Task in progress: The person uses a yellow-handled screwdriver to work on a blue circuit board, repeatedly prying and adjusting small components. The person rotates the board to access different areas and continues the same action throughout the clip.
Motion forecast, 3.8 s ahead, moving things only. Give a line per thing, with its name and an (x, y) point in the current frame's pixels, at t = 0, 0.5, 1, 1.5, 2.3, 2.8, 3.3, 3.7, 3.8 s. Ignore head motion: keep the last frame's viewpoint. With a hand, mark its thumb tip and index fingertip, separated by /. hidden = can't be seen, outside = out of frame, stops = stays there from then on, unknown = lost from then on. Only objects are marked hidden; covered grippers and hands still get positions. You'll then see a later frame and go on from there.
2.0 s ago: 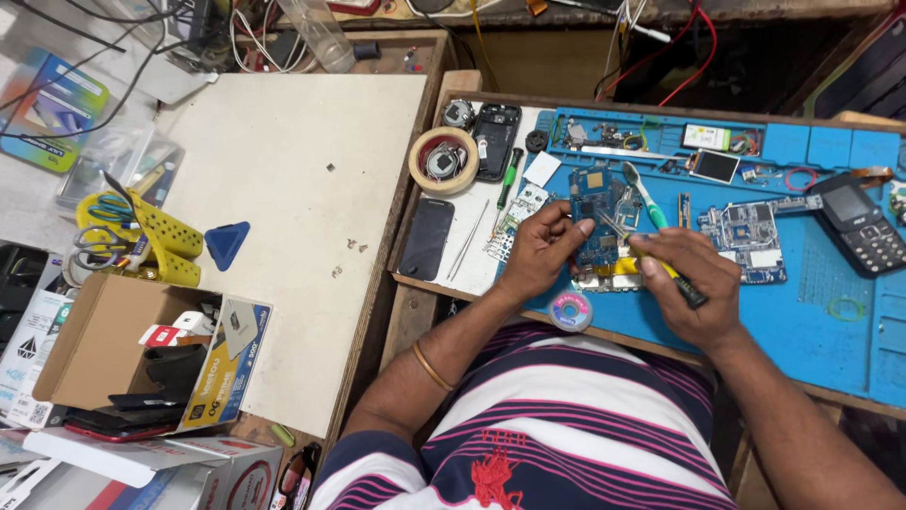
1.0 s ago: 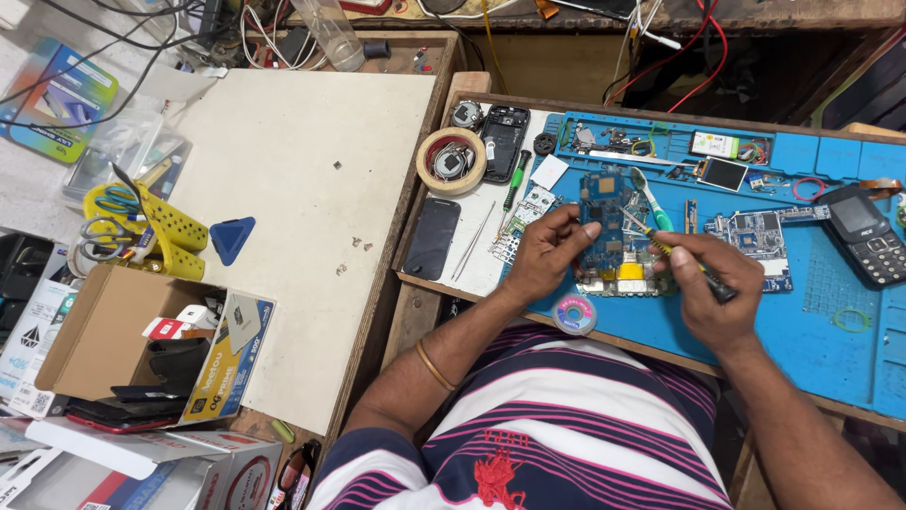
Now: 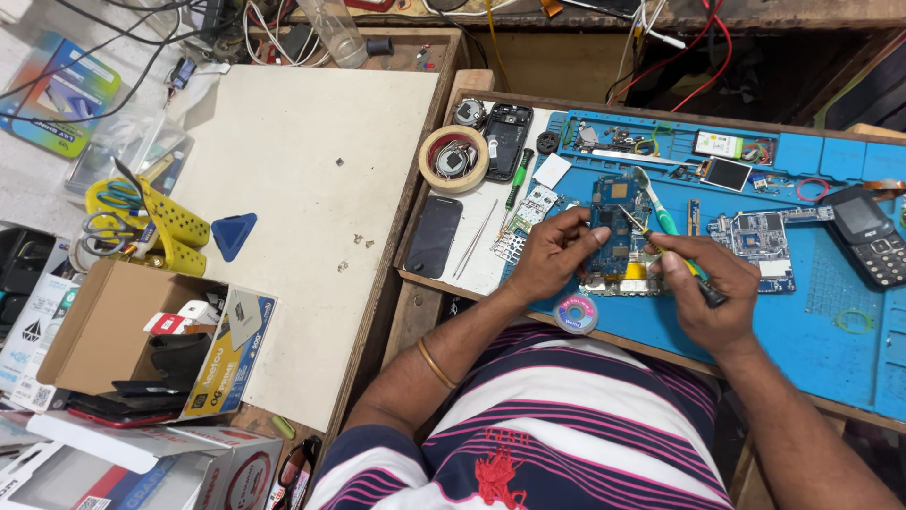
blue circuit board: (612, 224) (607, 221) (598, 211) (601, 214) (602, 215) (590, 205) (584, 202) (595, 210) (607, 219)
yellow-handled screwdriver: (677, 261) (664, 267) (654, 277) (660, 274) (666, 275) (663, 273) (667, 273) stops
left hand: (602, 234)/(606, 226) (598, 229)/(603, 226) (591, 222)/(594, 222) (594, 223)/(596, 223) (594, 225)/(596, 226) (580, 212)/(589, 209) (574, 208)/(583, 208) (582, 215)/(596, 208) (593, 228)/(608, 218)
right hand: (666, 257)/(656, 240) (647, 264)/(647, 245) (640, 273)/(639, 255) (646, 270)/(642, 255) (648, 268)/(647, 253) (644, 271)/(644, 256) (653, 269)/(648, 256) (644, 260)/(640, 247) (630, 273)/(635, 256)

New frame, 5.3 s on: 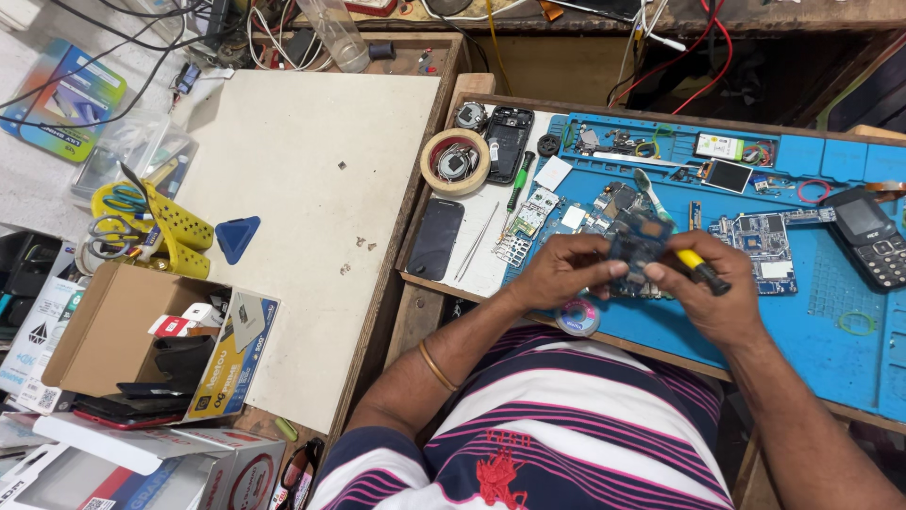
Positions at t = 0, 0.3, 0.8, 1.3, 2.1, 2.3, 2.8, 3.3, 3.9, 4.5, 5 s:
blue circuit board: (637, 251) (644, 263) (643, 266) (641, 268) (643, 267) (642, 263) (645, 266) (641, 262) (645, 251) (658, 270) (663, 272)
left hand: (617, 270)/(626, 266) (624, 284)/(630, 276) (622, 286)/(625, 282) (622, 280)/(622, 280) (624, 284)/(618, 287) (620, 278)/(620, 279) (625, 282)/(624, 284) (620, 276)/(623, 277) (623, 278)/(624, 279) (628, 290)/(626, 288) (631, 296)/(627, 291)
right hand: (650, 273)/(657, 262) (662, 268)/(671, 269) (656, 269)/(659, 268) (659, 261)/(661, 264) (660, 262)/(664, 264) (650, 271)/(652, 266) (665, 257)/(669, 262) (653, 263)/(658, 270) (659, 251)/(666, 258) (647, 271)/(654, 270) (644, 276)/(657, 278)

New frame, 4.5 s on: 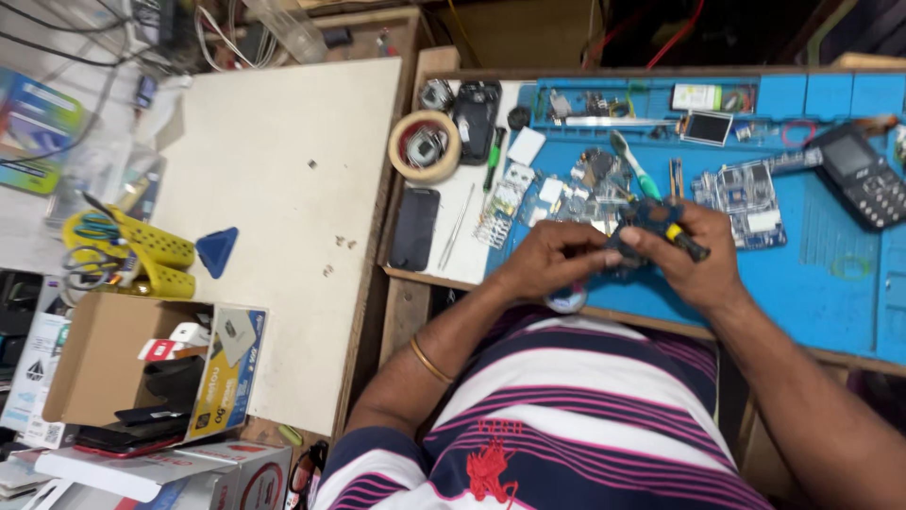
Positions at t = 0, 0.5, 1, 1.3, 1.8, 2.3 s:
blue circuit board: (641, 235) (646, 237) (647, 239) (646, 240) (654, 218) (650, 219)
yellow-handled screwdriver: (672, 232) (662, 228) (661, 223) (660, 221) (686, 216) (686, 220)
left hand: (611, 260)/(611, 257) (616, 265)/(612, 261) (616, 267)/(613, 263) (612, 266)/(614, 262) (636, 276)/(604, 247) (713, 227)/(705, 213)
right hand: (630, 238)/(638, 235) (627, 244)/(641, 244) (632, 242)/(639, 244) (633, 240)/(633, 236) (647, 219)/(645, 211) (643, 221)/(644, 210)

